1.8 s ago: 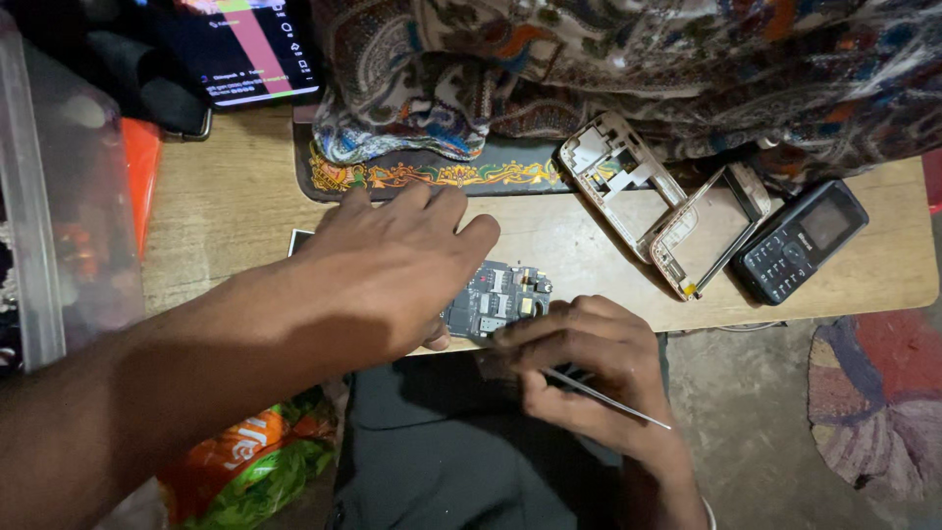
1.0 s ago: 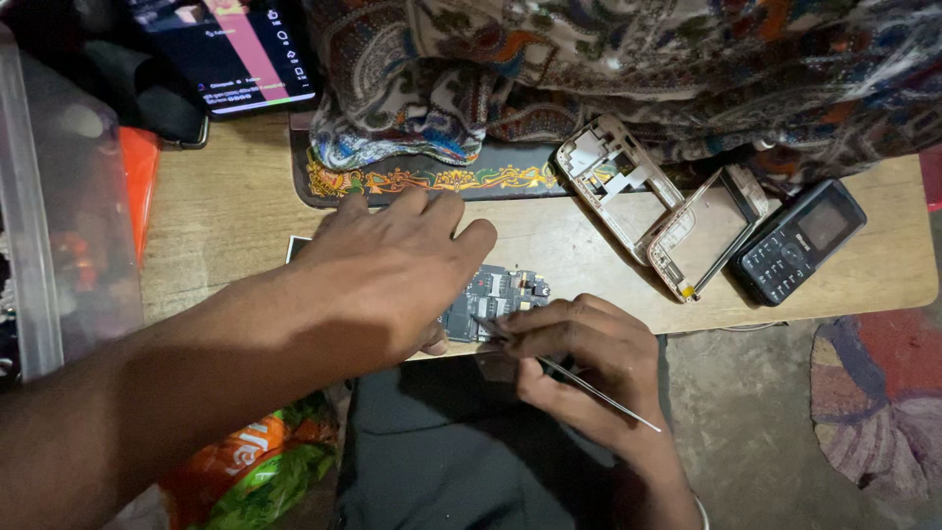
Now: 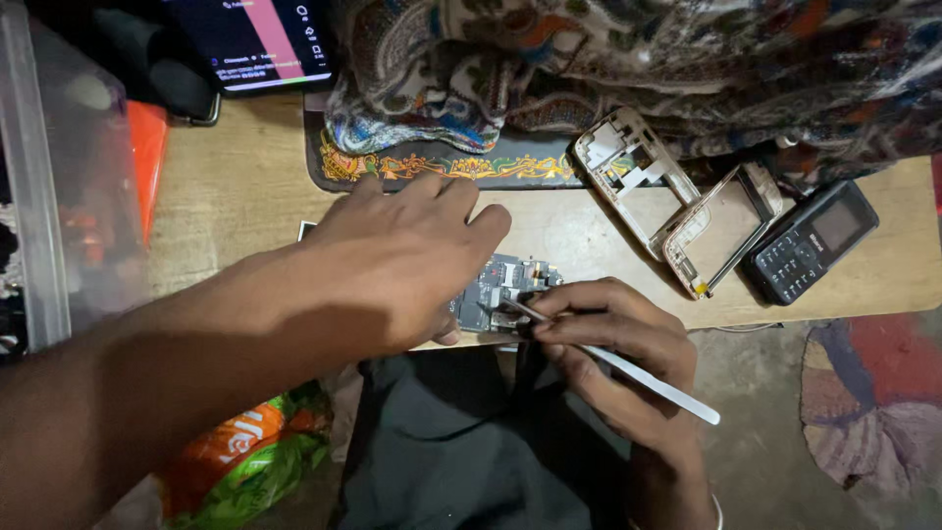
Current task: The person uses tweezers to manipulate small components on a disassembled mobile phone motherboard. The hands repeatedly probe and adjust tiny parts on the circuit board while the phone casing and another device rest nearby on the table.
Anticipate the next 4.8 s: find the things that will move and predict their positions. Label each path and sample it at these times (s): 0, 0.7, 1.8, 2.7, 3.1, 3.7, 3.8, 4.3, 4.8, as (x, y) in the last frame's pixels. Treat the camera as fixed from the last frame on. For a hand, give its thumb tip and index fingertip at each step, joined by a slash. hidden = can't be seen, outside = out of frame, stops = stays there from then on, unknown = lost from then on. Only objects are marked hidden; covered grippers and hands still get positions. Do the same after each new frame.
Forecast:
metal tweezers: (609, 358) (617, 371) (592, 331) (595, 327) (590, 333) (564, 386) (569, 384) (597, 373) (587, 340)
right hand: (570, 354)/(550, 330) (555, 359)/(555, 328) (553, 327)/(563, 293) (558, 323)/(565, 303) (553, 333)/(562, 316) (543, 407)/(534, 382) (542, 400)/(537, 377) (562, 379)/(562, 366) (549, 335)/(558, 308)

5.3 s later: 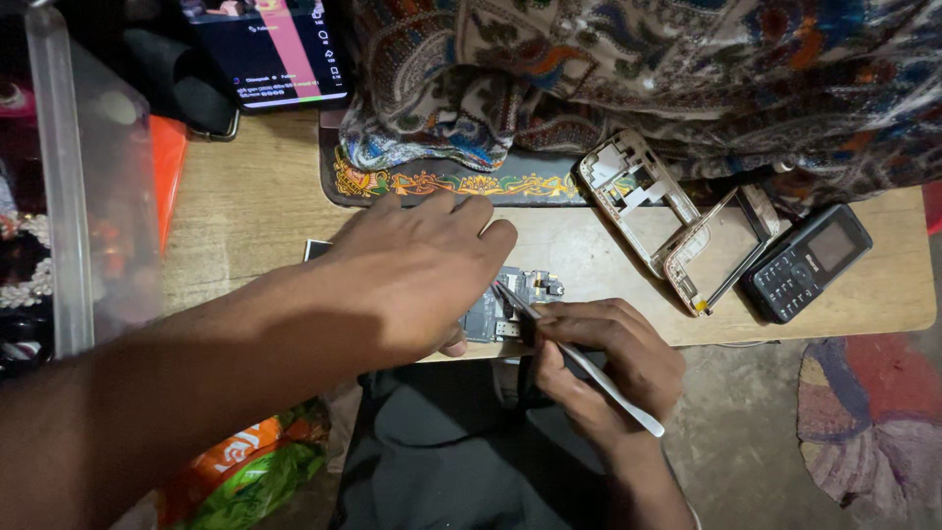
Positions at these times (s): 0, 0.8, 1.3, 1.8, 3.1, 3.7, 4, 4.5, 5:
metal tweezers: (578, 358) (587, 358) (599, 354) (591, 338) (585, 399) (589, 379) (587, 471) hidden hidden
right hand: (540, 342)/(554, 325) (551, 338)/(570, 321) (564, 327)/(576, 318) (564, 334)/(580, 302) (543, 407)/(548, 385) (547, 379)/(563, 363) (593, 528)/(583, 504) (580, 298)/(565, 287) (529, 312)/(520, 301)

